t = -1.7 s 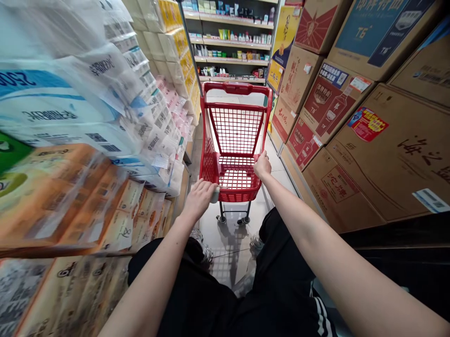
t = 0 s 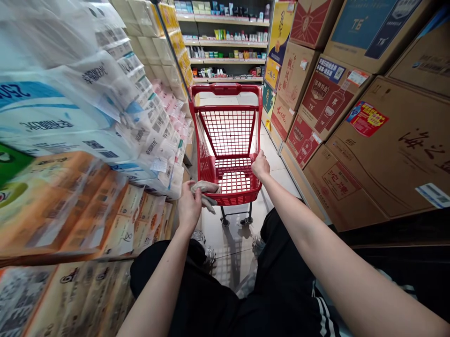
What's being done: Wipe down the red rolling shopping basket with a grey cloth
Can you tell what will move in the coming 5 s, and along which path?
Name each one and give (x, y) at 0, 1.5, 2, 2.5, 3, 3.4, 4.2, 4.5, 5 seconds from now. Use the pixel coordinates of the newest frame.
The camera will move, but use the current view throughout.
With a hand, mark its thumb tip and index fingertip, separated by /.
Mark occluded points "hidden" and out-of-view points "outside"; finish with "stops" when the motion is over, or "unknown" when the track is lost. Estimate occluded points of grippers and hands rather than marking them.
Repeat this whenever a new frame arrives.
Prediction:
grey cloth: (205, 192) (210, 190) (210, 185) (212, 189) (184, 172) (193, 176) (199, 182) (197, 180) (204, 179)
left hand: (198, 189)/(195, 187) (204, 184)/(195, 180) (205, 177)/(196, 171) (208, 179)/(203, 182) (165, 177)/(159, 179) (206, 185)/(204, 183) (211, 191)/(210, 189) (210, 187)/(210, 184) (219, 187)/(217, 185)
right hand: (258, 162)/(259, 152) (258, 163)/(261, 152) (257, 163)/(261, 151) (260, 163)/(261, 153) (259, 162)/(260, 152) (257, 162)/(258, 152) (257, 159)/(260, 151) (249, 163)/(249, 154) (248, 169)/(249, 178)

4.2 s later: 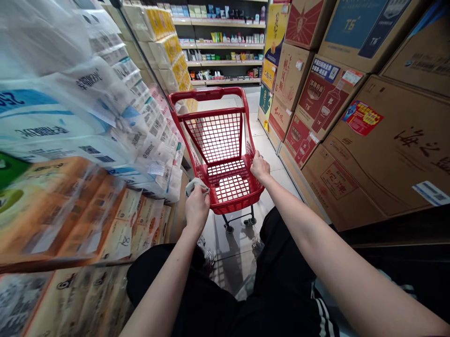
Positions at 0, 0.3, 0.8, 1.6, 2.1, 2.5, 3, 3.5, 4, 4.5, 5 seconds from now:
red rolling shopping basket: (219, 154) (218, 153) (220, 151) (216, 150) (216, 148) (215, 147) (213, 147) (212, 148) (215, 147) stops
grey cloth: (195, 185) (193, 184) (200, 182) (213, 193) (217, 195) (217, 194) (205, 185) (209, 181) (214, 179) (220, 171) (231, 168)
left hand: (207, 194)/(207, 192) (206, 190)/(206, 187) (215, 190)/(214, 188) (223, 201)/(222, 196) (233, 194)/(231, 191) (234, 194)/(231, 192) (219, 195)/(219, 195) (225, 194)/(225, 192) (218, 191)/(226, 186) (231, 181)/(234, 180) (241, 180)/(243, 178)
right hand: (253, 161)/(256, 152) (245, 165)/(245, 156) (244, 171)/(246, 179) (243, 170)/(246, 176) (240, 169)/(245, 176) (241, 168)/(246, 174) (237, 169)/(242, 176) (240, 167)/(244, 174) (246, 166)/(250, 173) (247, 164)/(249, 168) (258, 171)/(256, 164)

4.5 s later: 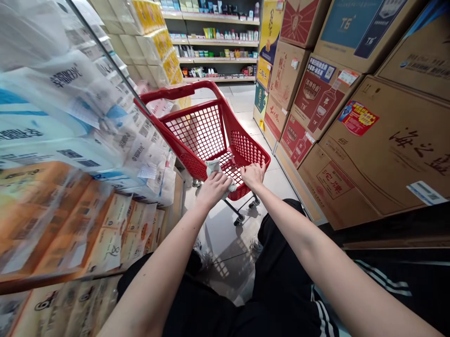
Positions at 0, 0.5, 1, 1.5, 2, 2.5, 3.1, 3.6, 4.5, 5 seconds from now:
red rolling shopping basket: (211, 148) (213, 147) (216, 147) (213, 152) (210, 155) (208, 157) (211, 157) (207, 157) stops
grey cloth: (217, 174) (228, 171) (211, 163) (227, 169) (204, 168) (188, 164) (170, 163) (199, 169) (188, 170) (183, 178)
left hand: (228, 184)/(231, 183) (238, 184)/(241, 181) (223, 175)/(226, 169) (241, 176)/(240, 174) (218, 175)/(218, 171) (204, 169)/(203, 170) (185, 170)/(187, 166) (212, 172)/(212, 174) (203, 174)/(204, 173) (194, 175)/(197, 170)
right hand: (245, 166)/(246, 170) (256, 173)/(253, 166) (260, 174)/(255, 169) (273, 172)/(277, 158) (278, 170)/(277, 158) (258, 162)/(255, 160) (252, 163)/(254, 172) stops

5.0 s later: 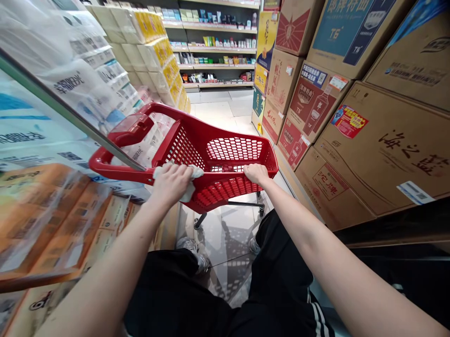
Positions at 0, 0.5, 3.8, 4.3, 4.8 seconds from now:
red rolling shopping basket: (201, 159) (201, 163) (203, 156) (204, 155) (209, 153)
grey cloth: (179, 180) (169, 181) (210, 183) hidden hidden
left hand: (189, 177)/(193, 172) (187, 177)/(182, 176) (213, 177)/(209, 179) unknown
right hand: (246, 166)/(248, 174) (246, 166)/(248, 173) (235, 170)/(238, 178) (235, 168)/(236, 174) (243, 170)/(248, 178)

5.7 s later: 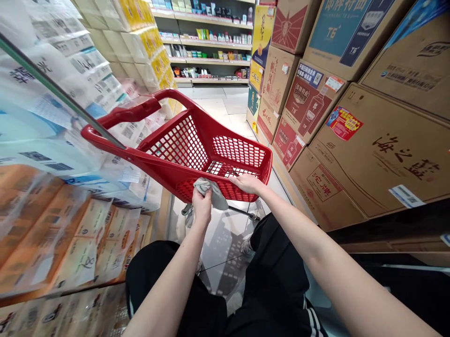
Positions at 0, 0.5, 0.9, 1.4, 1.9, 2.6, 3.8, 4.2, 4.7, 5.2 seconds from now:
red rolling shopping basket: (197, 155) (191, 157) (190, 157) (190, 158) (189, 159) (189, 158) (208, 164) (208, 165) (211, 165) (203, 167)
grey cloth: (210, 192) (216, 193) (216, 195) (223, 194) (185, 179) (121, 157) (128, 178) (112, 170) (128, 174) (111, 187)
left hand: (212, 187)/(208, 183) (218, 192)/(215, 187) (218, 194)/(215, 191) (226, 195)/(225, 192) (204, 186)/(202, 179) (160, 166)/(157, 156) (144, 198)/(158, 185) (147, 171)/(145, 173) (157, 170)/(153, 173) (118, 194)/(94, 177)
right hand: (229, 178)/(236, 188) (225, 179)/(234, 190) (229, 172)/(234, 186) (231, 170)/(232, 183) (232, 170)/(232, 183) (236, 168)/(238, 179) (228, 162)/(234, 172) (230, 162)/(235, 172) (224, 162)/(232, 173) (197, 168)/(210, 182)

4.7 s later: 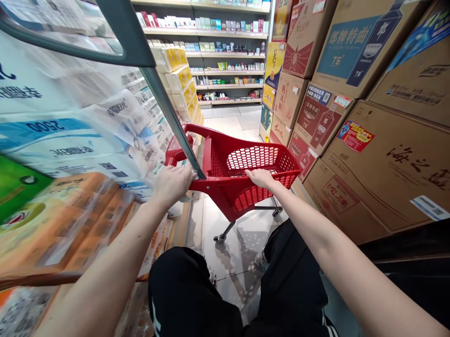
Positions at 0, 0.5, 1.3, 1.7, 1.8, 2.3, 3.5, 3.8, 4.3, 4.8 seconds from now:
grey cloth: (174, 178) (166, 186) (201, 201) (158, 177) (173, 171) (184, 175) (188, 176) (156, 172) (168, 174) (190, 175)
left hand: (194, 175)/(190, 178) (170, 192)/(156, 178) (203, 200)/(202, 197) (177, 183)/(170, 175) (193, 177)/(187, 171) (196, 172)/(187, 169) (191, 169)/(190, 170) (155, 166)/(157, 168) (194, 183)/(187, 184) (205, 183)/(200, 185)
right hand: (244, 170)/(250, 180) (223, 175)/(232, 187) (222, 172)/(230, 184) (222, 172)/(230, 185) (222, 172)/(230, 184) (223, 172)/(231, 185) (226, 174)/(234, 186) (229, 174)/(236, 186) (228, 174)/(236, 185) (240, 168)/(246, 179)

